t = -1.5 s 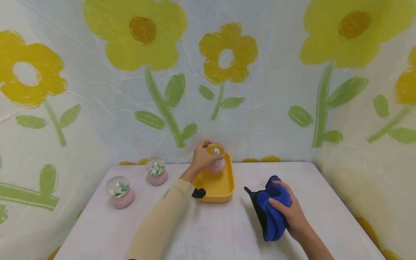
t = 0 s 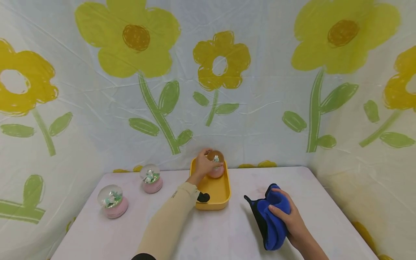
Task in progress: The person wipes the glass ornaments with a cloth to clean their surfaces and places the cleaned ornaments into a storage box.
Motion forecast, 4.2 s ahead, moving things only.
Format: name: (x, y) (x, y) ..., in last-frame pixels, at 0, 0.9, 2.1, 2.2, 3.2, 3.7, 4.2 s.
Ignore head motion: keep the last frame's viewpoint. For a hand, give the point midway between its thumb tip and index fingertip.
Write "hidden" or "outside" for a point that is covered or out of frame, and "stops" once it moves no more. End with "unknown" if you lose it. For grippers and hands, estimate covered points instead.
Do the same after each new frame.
blue cleaning cloth: (272, 217) (272, 218) (275, 218) (275, 218) (282, 214) (282, 215) (269, 215)
left hand: (224, 157) (224, 158) (222, 157) (221, 156) (197, 183) (187, 204) (163, 211)
right hand: (278, 196) (278, 197) (281, 198) (281, 198) (283, 199) (283, 201) (269, 201)

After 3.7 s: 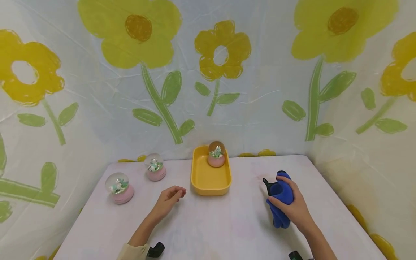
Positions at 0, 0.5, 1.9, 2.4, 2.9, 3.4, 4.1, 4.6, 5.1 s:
blue cleaning cloth: (280, 199) (268, 199) (245, 197) (243, 199) (241, 199) (239, 201) (239, 202) (235, 201) (229, 198)
snow globe with pink base: (120, 188) (120, 188) (119, 188) (122, 189) (130, 191) (139, 194) (148, 191) (154, 177) (199, 185)
left hand: (190, 191) (168, 197) (124, 195) (129, 195) (138, 198) (149, 198) (154, 196) (157, 183) (198, 185)
right hand: (282, 186) (269, 186) (247, 185) (244, 187) (242, 187) (240, 188) (241, 191) (235, 188) (231, 183)

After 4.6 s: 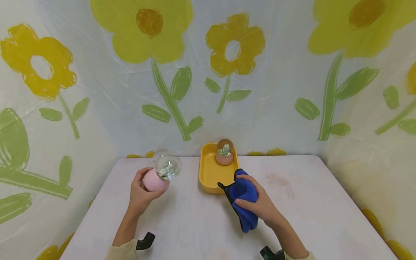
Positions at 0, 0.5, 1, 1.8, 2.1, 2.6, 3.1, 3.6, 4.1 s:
blue cleaning cloth: (243, 201) (238, 198) (236, 199) (238, 200) (236, 199) (232, 191) (229, 208) (229, 195) (228, 196)
snow globe with pink base: (162, 173) (208, 183) (218, 187) (216, 193) (216, 191) (215, 195) (212, 199) stops
left hand: (166, 179) (206, 183) (217, 187) (214, 193) (215, 191) (216, 194) (213, 199) (209, 193) (210, 195)
right hand: (244, 188) (239, 183) (235, 184) (234, 187) (234, 188) (226, 196) (227, 192) (224, 194) (223, 200)

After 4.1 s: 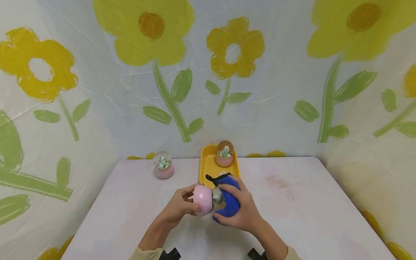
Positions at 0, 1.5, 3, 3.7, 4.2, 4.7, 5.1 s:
blue cleaning cloth: (228, 196) (228, 202) (232, 203) (227, 199) (221, 201) (239, 212) (233, 204)
snow globe with pink base: (209, 199) (212, 194) (212, 199) (211, 187) (208, 199) (214, 204) (213, 191)
left hand: (210, 196) (209, 189) (210, 192) (208, 187) (207, 194) (213, 194) (211, 186)
right hand: (223, 201) (235, 179) (236, 181) (231, 187) (217, 207) (228, 197) (235, 187)

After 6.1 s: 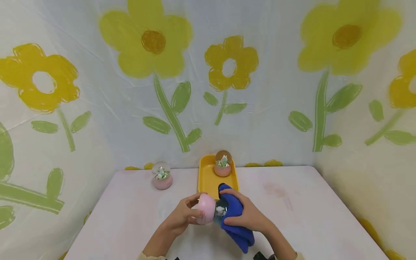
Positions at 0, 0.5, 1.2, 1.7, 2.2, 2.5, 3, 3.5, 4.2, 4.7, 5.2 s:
blue cleaning cloth: (235, 217) (226, 212) (227, 215) (222, 219) (227, 216) (225, 211) (235, 224) (236, 215) (226, 208) (219, 209) (233, 205)
snow globe with pink base: (213, 209) (211, 203) (206, 209) (207, 202) (212, 199) (208, 201) (210, 215) (217, 201) (211, 202) (205, 207) (203, 207)
left hand: (213, 201) (208, 199) (205, 202) (203, 198) (208, 198) (209, 200) (210, 207) (213, 197) (218, 205) (214, 207) (209, 205)
right hand: (228, 203) (228, 198) (219, 204) (228, 195) (231, 195) (221, 203) (223, 210) (239, 192) (226, 197) (216, 202) (231, 198)

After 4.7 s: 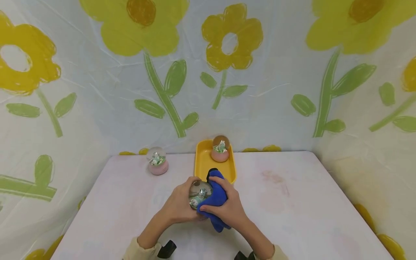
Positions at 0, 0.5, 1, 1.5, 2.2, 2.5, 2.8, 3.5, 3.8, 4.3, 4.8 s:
blue cleaning cloth: (216, 199) (230, 196) (233, 200) (223, 202) (226, 206) (224, 203) (226, 204) (227, 200) (231, 193) (230, 194) (221, 198)
snow globe with pink base: (201, 197) (199, 197) (196, 187) (205, 189) (203, 200) (201, 198) (205, 197) (204, 196) (204, 194) (204, 193) (203, 197)
left hand: (211, 197) (205, 194) (198, 185) (207, 189) (208, 194) (205, 194) (206, 195) (204, 192) (203, 190) (202, 189) (207, 192)
right hand: (212, 192) (228, 188) (239, 182) (226, 182) (222, 192) (221, 193) (227, 189) (224, 189) (227, 187) (229, 191) (216, 199)

